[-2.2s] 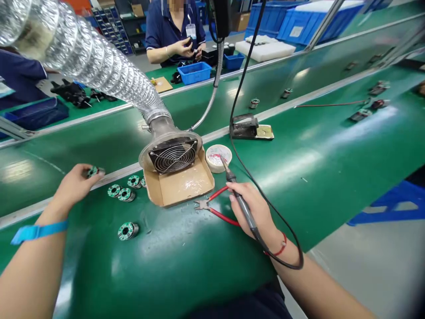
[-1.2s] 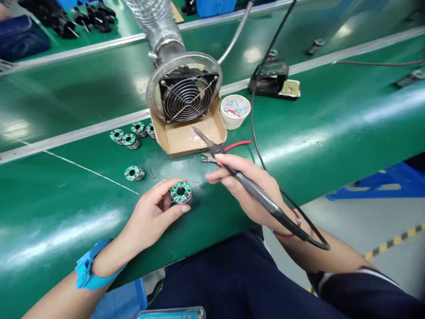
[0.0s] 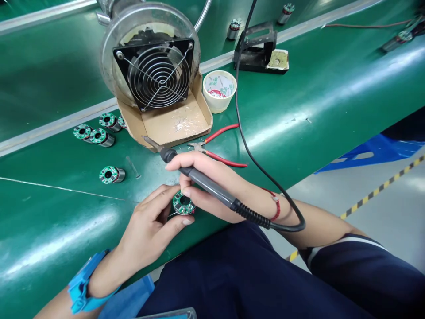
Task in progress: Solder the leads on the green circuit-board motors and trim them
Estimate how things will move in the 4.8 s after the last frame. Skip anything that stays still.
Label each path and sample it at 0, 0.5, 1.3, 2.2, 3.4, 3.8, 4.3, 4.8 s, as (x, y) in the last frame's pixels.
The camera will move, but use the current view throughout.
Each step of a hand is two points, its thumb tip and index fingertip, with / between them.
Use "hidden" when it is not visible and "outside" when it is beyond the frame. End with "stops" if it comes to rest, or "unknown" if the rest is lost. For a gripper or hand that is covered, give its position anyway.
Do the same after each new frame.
soldering iron: (203, 182) (206, 173) (196, 175) (195, 178) (240, 162) (237, 162) (248, 117) (227, 133)
thin solder wire: (61, 188) (61, 188) (61, 188) (47, 170) (83, 178) stops
green circuit-board motor: (184, 203) (176, 195) (178, 198) (170, 180) stops
left hand: (192, 215)/(190, 188) (183, 205)/(186, 185) (188, 208)/(188, 184) (154, 185)/(157, 176) (175, 186)/(177, 170) (175, 185)/(177, 170) (177, 186)/(176, 167) (181, 187)/(177, 170)
right hand: (183, 190)/(167, 174) (183, 184)/(171, 156) (178, 183)/(160, 165) (187, 179)/(167, 163) (212, 169)/(208, 168) (209, 168)/(207, 169) (233, 125)/(227, 110) (214, 159)/(215, 142)

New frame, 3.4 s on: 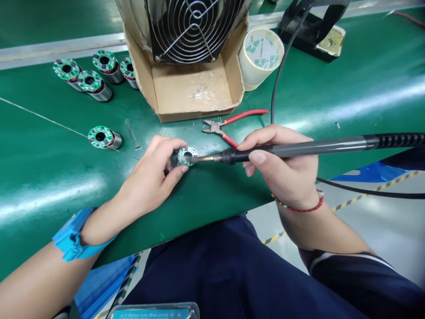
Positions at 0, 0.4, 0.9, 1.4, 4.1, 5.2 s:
soldering iron: (292, 150) (291, 148) (305, 94) (255, 115) (311, 141) (225, 156)
red-handled cutting pliers: (229, 128) (229, 128) (229, 128) (227, 129) (235, 122) (235, 122)
green circuit-board motor: hidden hidden hidden hidden (116, 167) (182, 177)
left hand: (181, 166)/(186, 148) (181, 165)/(186, 148) (184, 167)/(185, 144) (188, 168)/(185, 148) (136, 179)/(134, 156) (202, 190)/(192, 169)
right hand: (244, 152)/(237, 151) (242, 150)/(238, 151) (278, 101)/(278, 79) (231, 144)/(235, 124) (271, 123)/(269, 91) (203, 168)/(183, 130)

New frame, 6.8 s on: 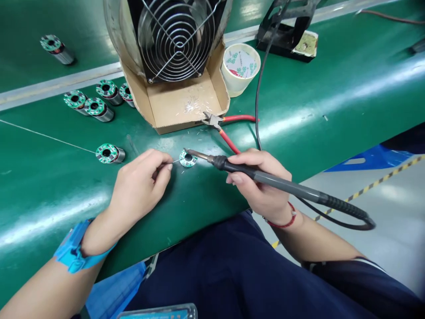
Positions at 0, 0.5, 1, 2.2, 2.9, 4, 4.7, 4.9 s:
soldering iron: (269, 179) (274, 185) (276, 175) (247, 141) (240, 119) (252, 117) (255, 127) (255, 126)
red-handled cutting pliers: (226, 127) (226, 127) (226, 127) (223, 156) (218, 124) (221, 129) stops
thin solder wire: (66, 144) (76, 142) outside stops
green circuit-board motor: (188, 159) (188, 159) (189, 157) (187, 162) (80, 96) outside stops
green circuit-board motor: (56, 49) (56, 49) hidden hidden hidden outside (75, 185) (82, 189)
left hand: (167, 164)/(170, 166) (174, 164)/(178, 155) (180, 166)/(185, 151) (188, 171)/(181, 157) (90, 102)/(67, 72) outside (71, 201)/(68, 170) (76, 200)/(79, 176)
right hand: (226, 175)/(227, 162) (225, 179)/(228, 170) (230, 171)/(231, 166) (234, 158)/(226, 145) (218, 139)/(224, 117) (235, 116)/(239, 83) (235, 125)/(242, 97) (236, 125)/(241, 99)

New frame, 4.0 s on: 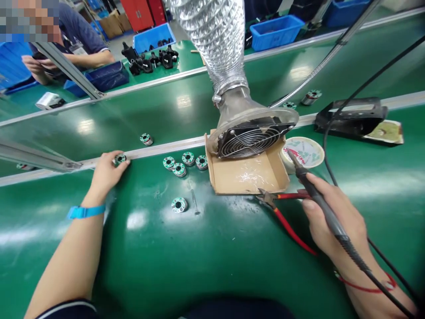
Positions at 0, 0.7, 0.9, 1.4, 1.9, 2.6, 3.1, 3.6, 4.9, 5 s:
soldering iron: (324, 208) (329, 218) (329, 217) (370, 262) (308, 265) (286, 260) (258, 230) (249, 241) (363, 309) (362, 307)
thin solder wire: (114, 195) (114, 195) (114, 195) (114, 195) (114, 195) (114, 195) (114, 195) (158, 189) (179, 189) (182, 189)
green circuit-board motor: (120, 160) (151, 218) (154, 222) (176, 231) (248, 260) (252, 268) (243, 230) hidden (245, 227) (245, 227)
left hand: (129, 159)/(121, 153) (147, 232)/(150, 204) (150, 232)/(154, 210) (182, 241)/(177, 223) (268, 286)/(251, 243) (271, 293)/(259, 251) (235, 242)/(231, 219) (235, 233)/(236, 223) (223, 229)/(228, 233) (226, 230)/(229, 233)
right hand: (301, 199)/(306, 172) (301, 207)/(309, 182) (302, 208)/(308, 183) (318, 233)/(331, 211) (268, 262)/(258, 222) (264, 259)/(248, 232) (247, 240)/(235, 211) (248, 242)/(234, 226) (294, 272)/(294, 259) (292, 271)/(294, 258)

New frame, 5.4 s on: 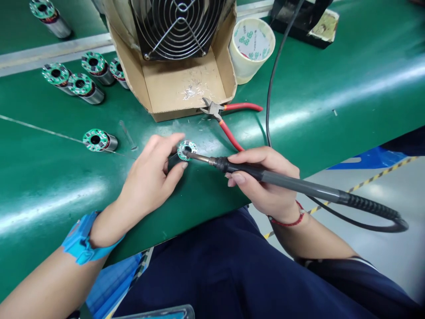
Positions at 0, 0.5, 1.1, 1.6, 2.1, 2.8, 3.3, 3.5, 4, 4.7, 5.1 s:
soldering iron: (282, 181) (292, 171) (253, 120) (246, 142) (250, 137) (263, 110) (263, 109) (262, 108) (261, 107) (277, 107) (283, 151)
red-handled cutting pliers: (226, 116) (226, 116) (224, 116) (218, 158) (220, 143) (231, 113) stops
green circuit-board motor: (186, 151) (185, 151) (183, 155) (183, 158) (175, 153) outside hidden hidden hidden hidden hidden
green circuit-board motor: (99, 140) (99, 140) (99, 140) (99, 140) (99, 140) (99, 140) (99, 140) (99, 140) (99, 140) (100, 145) (175, 168)
green circuit-board motor: (49, 17) (49, 17) (49, 17) (49, 17) (49, 17) (49, 17) outside outside outside (96, 107) (96, 107)
green circuit-board motor: hidden hidden outside outside outside outside outside outside (23, 90) (87, 84) (87, 84)
left hand: (178, 161)/(183, 140) (179, 160)/(184, 142) (183, 164)/(186, 144) (184, 167)/(180, 148) (177, 163)/(168, 141) (56, 25)/outside outside outside (40, 98)/(37, 92) (106, 158)/(94, 133) (179, 184)/(177, 154)
right hand: (226, 175)/(228, 163) (236, 165)/(237, 157) (222, 151)/(240, 104) (236, 156)/(227, 141) (233, 144)/(232, 133) (244, 95)/(242, 84) unknown

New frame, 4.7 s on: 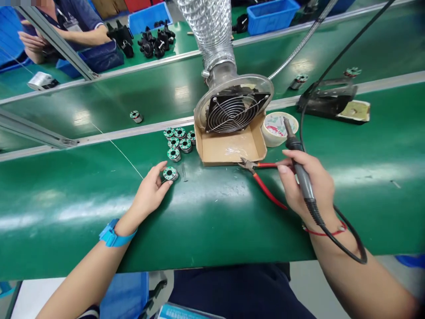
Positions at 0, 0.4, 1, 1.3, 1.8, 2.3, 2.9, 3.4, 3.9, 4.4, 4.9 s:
soldering iron: (301, 173) (293, 205) (266, 194) (265, 200) (238, 185) (318, 203) (319, 186) (315, 179) (310, 163) (294, 179) (287, 191)
red-handled cutting pliers: (260, 175) (260, 175) (260, 175) (260, 175) (260, 175) (260, 175) (260, 175) (260, 175) (260, 175) (263, 187) (258, 194)
thin solder wire: (121, 152) (121, 152) (121, 152) (121, 152) (121, 152) (172, 144) (180, 162) stops
green circuit-board motor: (171, 174) (216, 200) (235, 211) (234, 211) (232, 183) (234, 182) (234, 182) (232, 182) (231, 184) (233, 190) (229, 186)
left hand: (171, 182)/(169, 166) (217, 213)/(218, 190) (229, 221)/(247, 196) (227, 219)/(246, 198) (215, 188)/(215, 177) (218, 185)/(225, 184) (225, 189)/(230, 179) (228, 191)/(232, 177) (230, 192)/(232, 176) (233, 199)/(234, 182) (230, 195)/(228, 180)
right hand: (279, 168)/(278, 153) (259, 200)/(254, 182) (244, 199)/(231, 180) (244, 199)/(235, 188) (233, 187)/(222, 171) (288, 193)/(281, 189) (281, 176)/(275, 182) (281, 170)/(284, 183) (286, 171)/(285, 152) (280, 193)/(271, 178) (275, 193)/(269, 184)

